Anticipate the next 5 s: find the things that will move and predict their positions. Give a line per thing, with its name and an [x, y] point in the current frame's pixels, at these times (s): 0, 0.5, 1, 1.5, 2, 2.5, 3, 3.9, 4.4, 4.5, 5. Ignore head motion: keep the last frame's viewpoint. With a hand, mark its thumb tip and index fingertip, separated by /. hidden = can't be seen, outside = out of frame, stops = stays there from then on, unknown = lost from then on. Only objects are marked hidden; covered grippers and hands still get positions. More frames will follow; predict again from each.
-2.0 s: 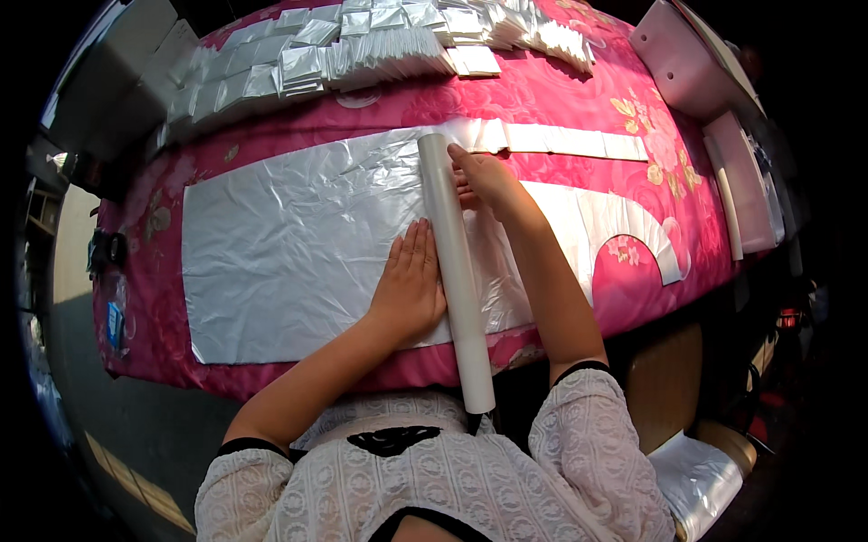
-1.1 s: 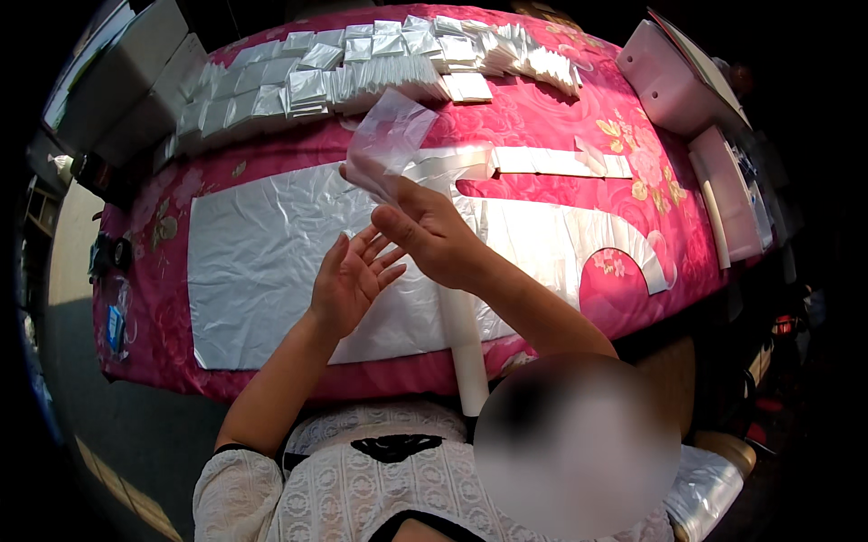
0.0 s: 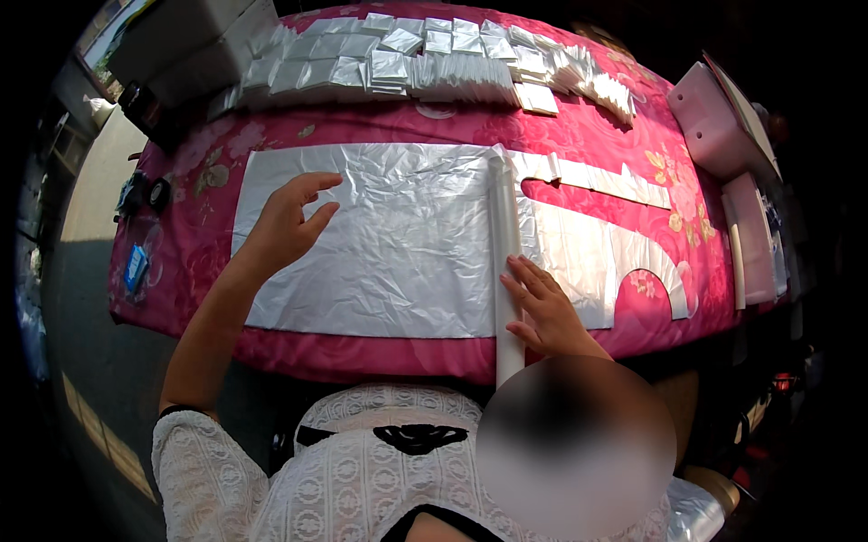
white rolling tube: [507, 268] [499, 269] [460, 275] [342, 275] [261, 269] [308, 268] [376, 267] [364, 305] [347, 339] stops
thin white plastic apron: [454, 233] [470, 239] [455, 242] [336, 249] [261, 239] [304, 209] [379, 201] [386, 257] [375, 288] [375, 288] [372, 298]
left hand: [327, 207]/[335, 180] [440, 152]/[471, 181] [328, 159]/[371, 173] [231, 294]/[271, 294] [282, 364]/[239, 330] [288, 378]/[320, 338] [374, 373]/[384, 345] [335, 341]/[354, 352] [305, 378]/[345, 392] [302, 377]/[343, 394] [304, 386]/[343, 399]
right hand: [503, 328]/[504, 274] [503, 327]/[500, 275] [443, 327]/[426, 282] [368, 281]/[343, 247] [227, 265]/[220, 240] [284, 196]/[286, 185] [364, 200]/[357, 185] [393, 203]/[399, 199] [436, 195]/[429, 196] [428, 207]/[423, 207] [406, 226]/[412, 234]

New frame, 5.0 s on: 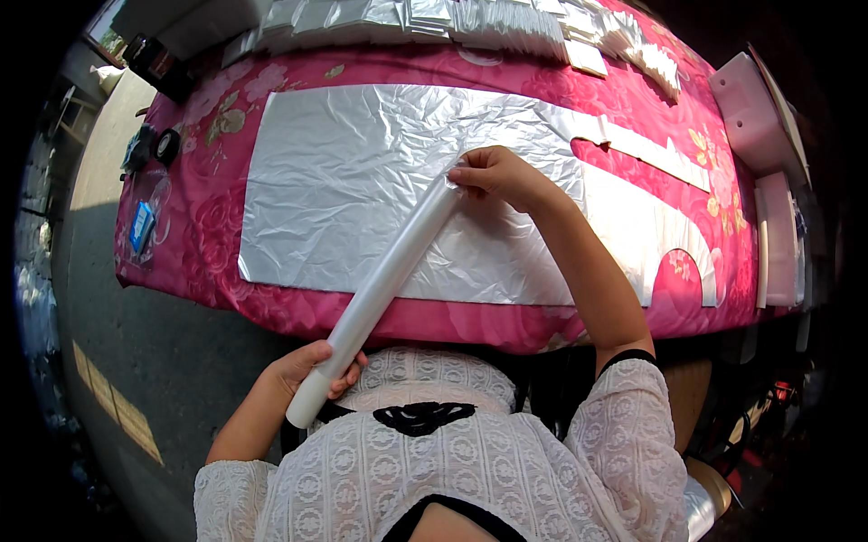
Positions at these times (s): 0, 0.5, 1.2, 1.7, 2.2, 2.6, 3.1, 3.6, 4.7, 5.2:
white rolling tube: [372, 301] [352, 352] [453, 226] [455, 234] [521, 223] [483, 148] [485, 121] stops
thin white plastic apron: [406, 252] [513, 191] [479, 181] [474, 188] [471, 215] [467, 223] [465, 228] [468, 251] [471, 201] [465, 231]
left hand: [325, 348]/[366, 361] [296, 410]/[314, 390] [449, 341]/[471, 275] [460, 361]/[473, 293] [455, 342]/[474, 282] [458, 338]/[481, 307] [429, 346]/[452, 331] [446, 322]/[456, 248] [449, 239]/[468, 206] [450, 276]/[454, 228]
right hand: [450, 175]/[455, 184] [579, 114]/[576, 123] [508, 111]/[508, 117] [491, 249]/[483, 206] [560, 251]/[558, 210] [511, 168]/[499, 132] [491, 282]/[463, 258] [489, 276]/[474, 256] [499, 218]/[479, 194] [489, 246]/[480, 235]

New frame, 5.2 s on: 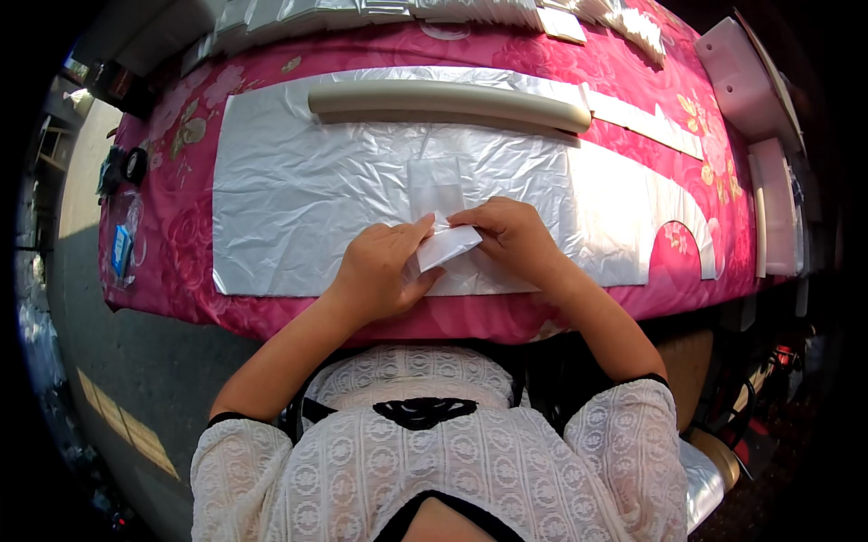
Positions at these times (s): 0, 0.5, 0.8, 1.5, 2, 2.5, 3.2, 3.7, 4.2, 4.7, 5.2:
white rolling tube: [452, 99] [452, 99] [452, 99] [452, 99] [452, 99] [452, 99] [476, 120] [541, 211] [550, 214] [558, 217] [533, 221]
thin white plastic apron: [441, 220] [436, 193] [448, 199] [435, 196] [350, 344] [586, 21] [564, 23] stops
thin white plastic apron: [387, 187] [387, 187] [387, 187] [387, 187] [387, 187] [387, 187] [387, 187] [387, 187] [648, 219] [448, 197] [439, 189]
left hand: [429, 268]/[429, 217] [420, 207]/[388, 158] [469, 232]/[438, 157] [391, 312]/[400, 294] [356, 356]/[354, 344] [399, 289]/[405, 253] [443, 253]/[451, 202] [535, 295]/[551, 232] [548, 292]/[565, 230] [339, 203]/[344, 199] [276, 193]/[280, 160]
right hand: [469, 233]/[458, 222] [451, 193]/[469, 213] [454, 193]/[466, 212] [393, 212]/[394, 161] [362, 341]/[346, 318] [591, 32]/[591, 35] [550, 189]/[551, 155] [628, 221]/[631, 195] [675, 216]/[681, 222] [530, 330]/[551, 296] [527, 342]/[543, 340]

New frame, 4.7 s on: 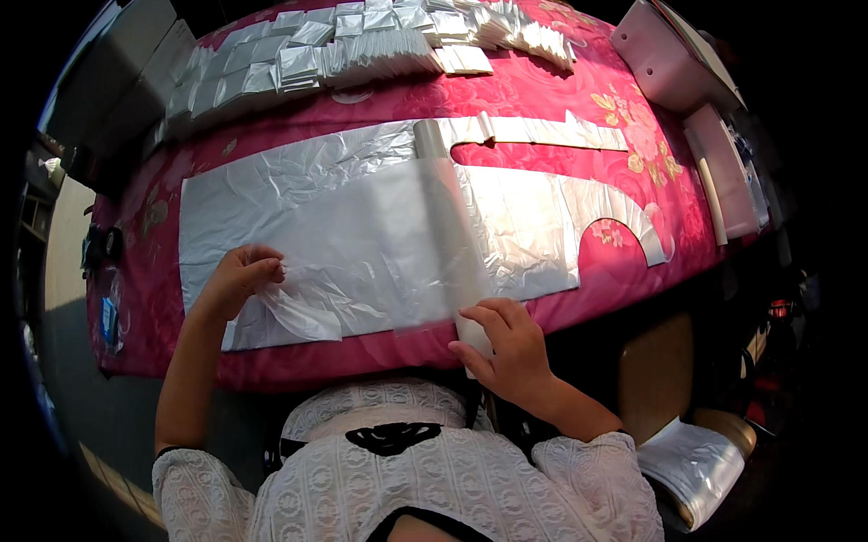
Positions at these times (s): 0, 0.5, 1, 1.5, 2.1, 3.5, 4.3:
white rolling tube: [457, 244] [451, 252] [453, 256] [449, 253] [449, 253] [331, 274] [217, 296]
thin white plastic apron: [387, 244] [381, 238] [388, 231] [436, 220] [429, 197] [339, 226] [237, 258]
left hand: [279, 264]/[285, 261] [230, 262]/[230, 233] [433, 270]/[428, 222] unknown
right hand: [453, 350]/[467, 316] [465, 363]/[486, 359] [462, 361]/[479, 365] [457, 119]/[447, 145] [401, 27]/[380, 20] [299, 396]/[272, 368] [187, 267]/[187, 220]

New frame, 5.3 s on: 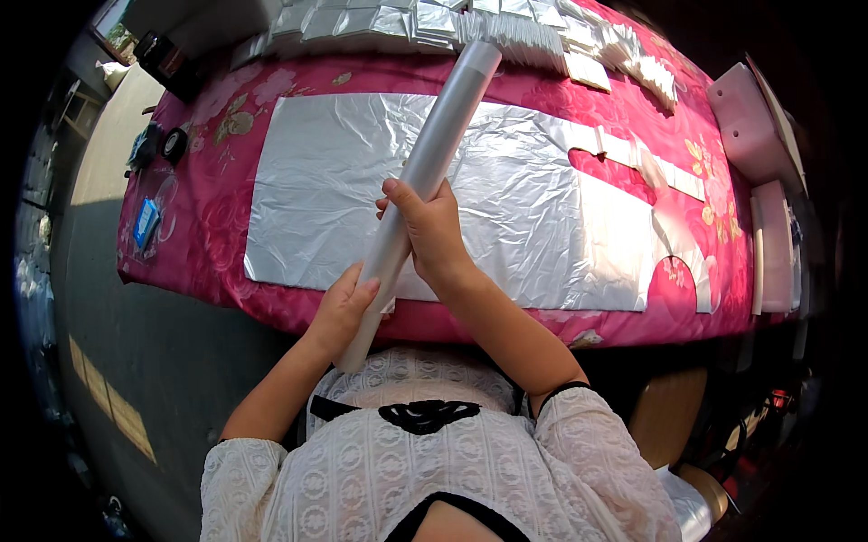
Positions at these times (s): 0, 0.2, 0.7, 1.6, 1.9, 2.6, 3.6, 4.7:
white rolling tube: [404, 217] [397, 257] [370, 291] [329, 341] [388, 318] [456, 220] [457, 223] [475, 133]
thin white plastic apron: [427, 163] [427, 214] [402, 244] [485, 180] [470, 195] [461, 186] [455, 239] [455, 245]
left hand: [377, 285]/[391, 277] [360, 318]/[381, 328] [330, 346]/[363, 364] [281, 393]/[309, 394] [309, 361]/[320, 333] [435, 349]/[452, 283] [449, 338]/[471, 308] [430, 345]/[443, 251]
right hand: [390, 179]/[404, 168] [453, 138]/[451, 140] [472, 152]/[463, 154] [550, 115]/[550, 118] [533, 121]/[532, 125] [489, 109]/[493, 99] [484, 232]/[458, 203] [473, 279]/[452, 257]

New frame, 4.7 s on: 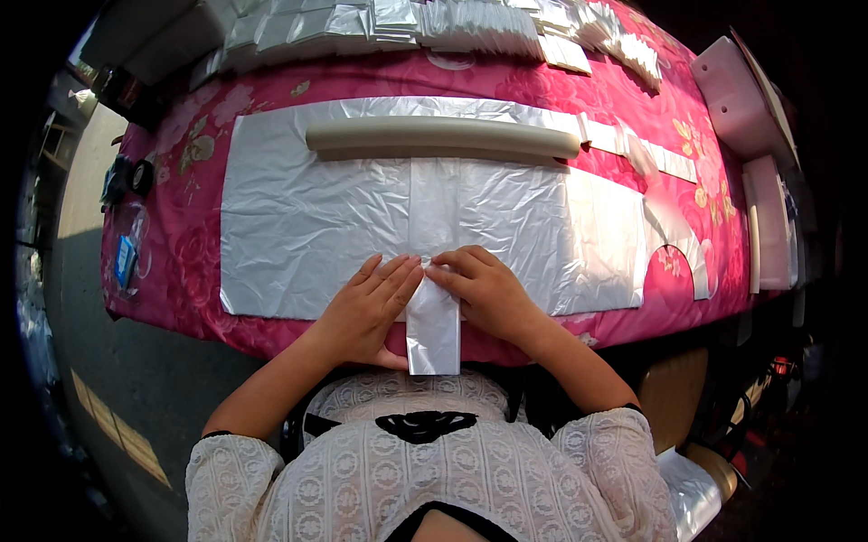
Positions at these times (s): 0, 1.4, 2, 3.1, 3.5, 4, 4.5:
thin white plastic apron: [434, 257] [436, 211] [435, 213] [439, 220] [434, 221] [433, 254] [432, 285]
left hand: [418, 364]/[421, 266] [431, 280]/[431, 227] [416, 260]/[427, 235] [445, 243]/[463, 179] [413, 281]/[423, 269] [417, 326]/[418, 307] [408, 322]/[425, 285]
right hand: [457, 290]/[432, 271] [457, 251]/[445, 215] [467, 249]/[444, 226] [421, 324]/[409, 267] [466, 246]/[448, 223] [460, 274]/[443, 262] [462, 301]/[447, 289]

